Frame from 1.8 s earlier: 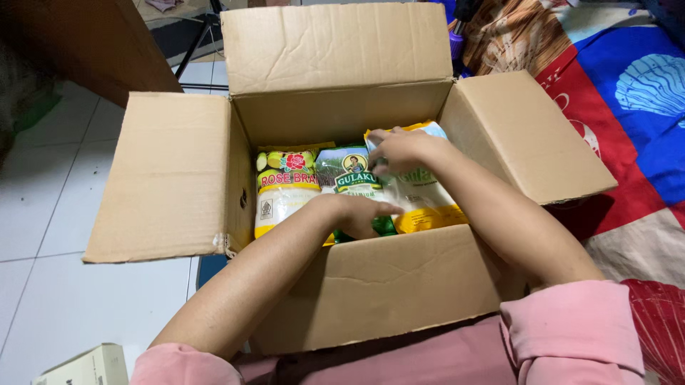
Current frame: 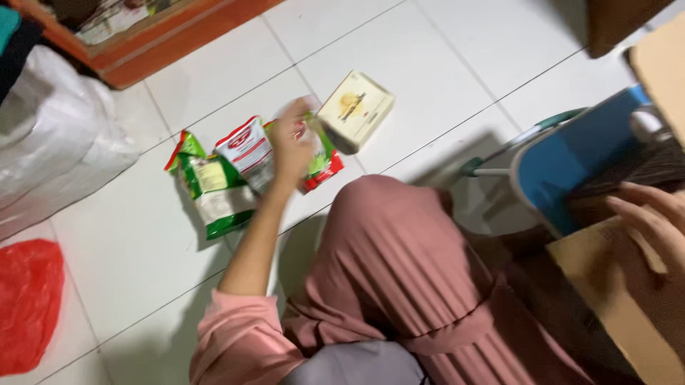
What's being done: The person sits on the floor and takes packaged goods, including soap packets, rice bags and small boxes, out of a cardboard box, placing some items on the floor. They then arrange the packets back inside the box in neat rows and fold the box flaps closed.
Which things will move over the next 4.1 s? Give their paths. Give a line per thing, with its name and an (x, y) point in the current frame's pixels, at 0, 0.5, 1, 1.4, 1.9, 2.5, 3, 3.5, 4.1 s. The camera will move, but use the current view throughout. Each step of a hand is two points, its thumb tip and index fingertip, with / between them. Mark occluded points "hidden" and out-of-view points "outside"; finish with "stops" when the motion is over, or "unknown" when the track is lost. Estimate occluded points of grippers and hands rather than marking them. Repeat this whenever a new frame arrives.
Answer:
green and white Rose Brand sugar bag: (217, 192) (227, 177) (218, 197) (269, 158) (381, 168) (350, 181) (443, 184) outside outside
left hand: (320, 132)/(316, 106) (236, 186)/(207, 179) (235, 208)/(210, 205) (288, 220)/(271, 191) (310, 198)/(289, 146) (291, 176)/(296, 160) (335, 150)/(346, 123) outside outside

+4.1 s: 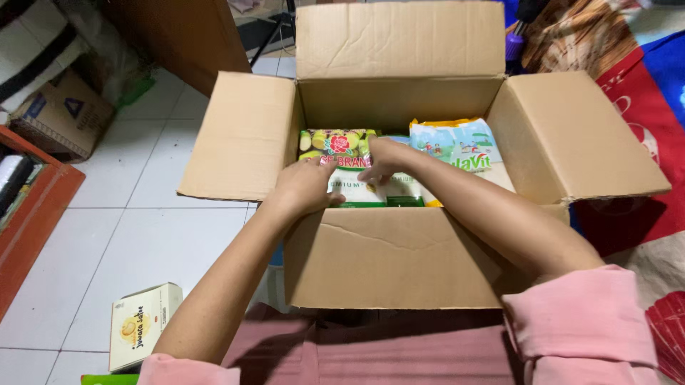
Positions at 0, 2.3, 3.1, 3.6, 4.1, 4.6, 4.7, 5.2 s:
green and white Rose Brand sugar bag: (345, 168) hidden hidden (328, 164) stops
green Lifebuoy soap pouch: hidden outside outside (229, 292) (332, 121) (432, 112) (461, 130) (467, 148)
left hand: (341, 201)/(332, 157) outside outside outside/(117, 369) (328, 205)/(302, 147) (442, 149)/(414, 117) (469, 164)/(431, 129) (443, 188)/(432, 152)
right hand: (361, 179)/(377, 161) (316, 283)/(299, 262) outside/(154, 376) (242, 322)/(226, 303) (351, 138)/(340, 116) (440, 110)/(435, 98) (466, 124)/(473, 93) (442, 180)/(436, 150)

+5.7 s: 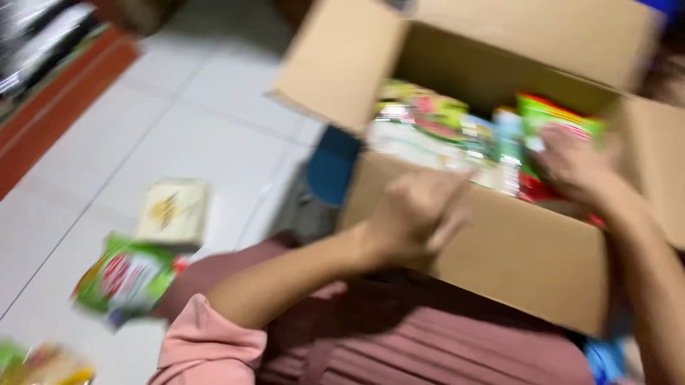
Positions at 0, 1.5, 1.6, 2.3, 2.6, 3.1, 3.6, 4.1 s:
green Lifebuoy soap pouch: (557, 150) (583, 160) stops
green Lifebuoy soap pouch: (126, 278) (86, 273) (95, 262) (497, 129) (484, 136) hidden hidden hidden
left hand: (460, 216)/(466, 171) (119, 325)/(93, 307) (141, 329)/(114, 298) (482, 173)/(480, 118) (457, 191)/(468, 145) (498, 136)/(492, 107) (130, 337)/(120, 344) outside
right hand: (540, 163)/(537, 144) (250, 279)/(242, 245) (252, 280)/(246, 233) (507, 154)/(529, 110) (502, 169)/(498, 155) (459, 157)/(450, 166) (360, 240)/(359, 236) (365, 252)/(361, 246)

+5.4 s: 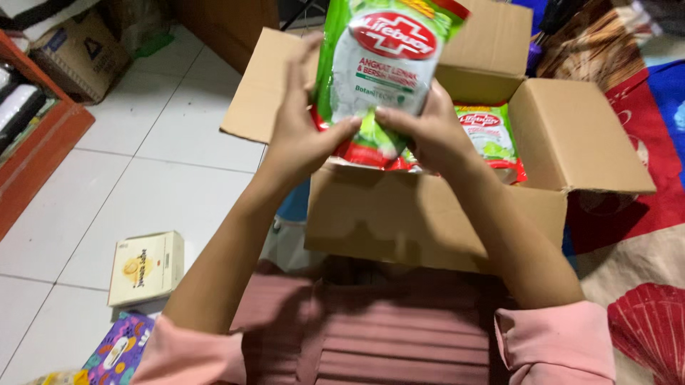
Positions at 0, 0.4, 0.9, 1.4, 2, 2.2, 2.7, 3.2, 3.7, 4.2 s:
green Lifebuoy soap pouch: (383, 75) (346, 114) stops
small yellow Rose Brand packet: (59, 379) (59, 379) (59, 379) (59, 379) (59, 379) (59, 379) (59, 379) (59, 379) (59, 379) outside
left hand: (356, 123)/(315, 48) (352, 154)/(337, 160) (357, 157)/(346, 137) (359, 145)/(335, 108) (352, 133)/(349, 127) (348, 130)/(342, 133) (346, 157)/(337, 167) (362, 156)/(359, 149) (286, 174)/(270, 149) outside
right hand: (385, 113)/(387, 82) (352, 156)/(360, 118) (353, 161)/(338, 138) (350, 147)/(335, 117) (358, 142)/(349, 121) (360, 143)/(356, 131) (353, 143)/(341, 121) (374, 147)/(373, 139) (360, 164)/(361, 159) (297, 222)/(290, 210)

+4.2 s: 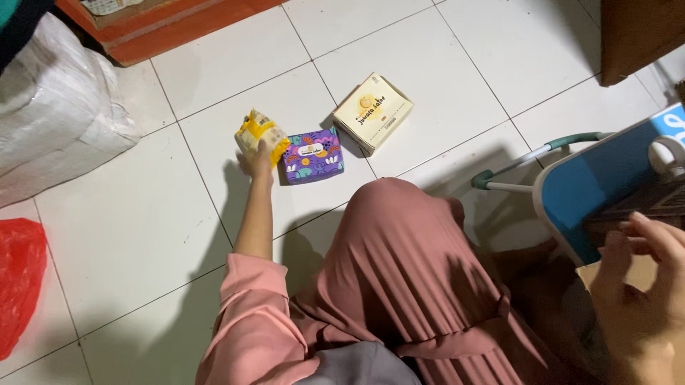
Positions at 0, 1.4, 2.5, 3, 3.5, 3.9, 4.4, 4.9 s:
small yellow Rose Brand packet: (262, 137) (671, 196) outside outside outside outside outside outside
left hand: (263, 133)/(239, 147) (631, 216)/(675, 156) outside outside outside outside outside outside
right hand: (619, 247)/(638, 233) (673, 223)/outside outside outside outside outside outside outside

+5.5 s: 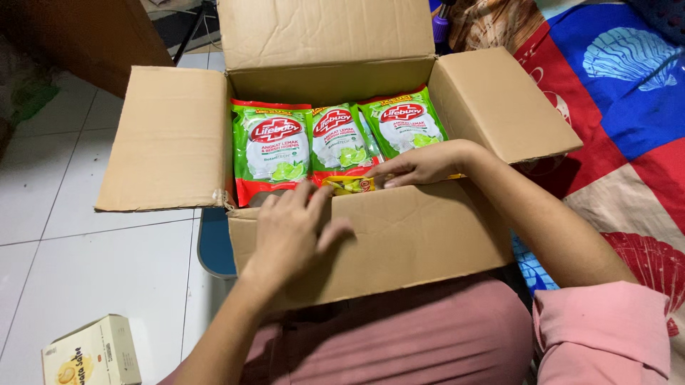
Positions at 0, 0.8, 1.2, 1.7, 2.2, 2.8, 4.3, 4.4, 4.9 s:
small yellow Rose Brand packet: (351, 185) (355, 186) (349, 187) (358, 191) (354, 187) hidden (366, 163) (363, 164) (363, 171)
left hand: (344, 229)/(328, 186) (317, 187)/(324, 184) (308, 189)/(319, 186) (325, 198)/(330, 195) (332, 191)/(337, 172) (358, 212)/(352, 197) (333, 165)/(325, 153) (330, 158)/(323, 147) (334, 164)/(337, 148)
right hand: (388, 189)/(369, 182) (401, 188)/(388, 186) (387, 190)/(374, 190) (393, 193)/(383, 190) (389, 187)/(378, 179) (387, 193)/(376, 194) (398, 138)/(395, 144) (387, 142)/(385, 144) (380, 164)/(377, 158)

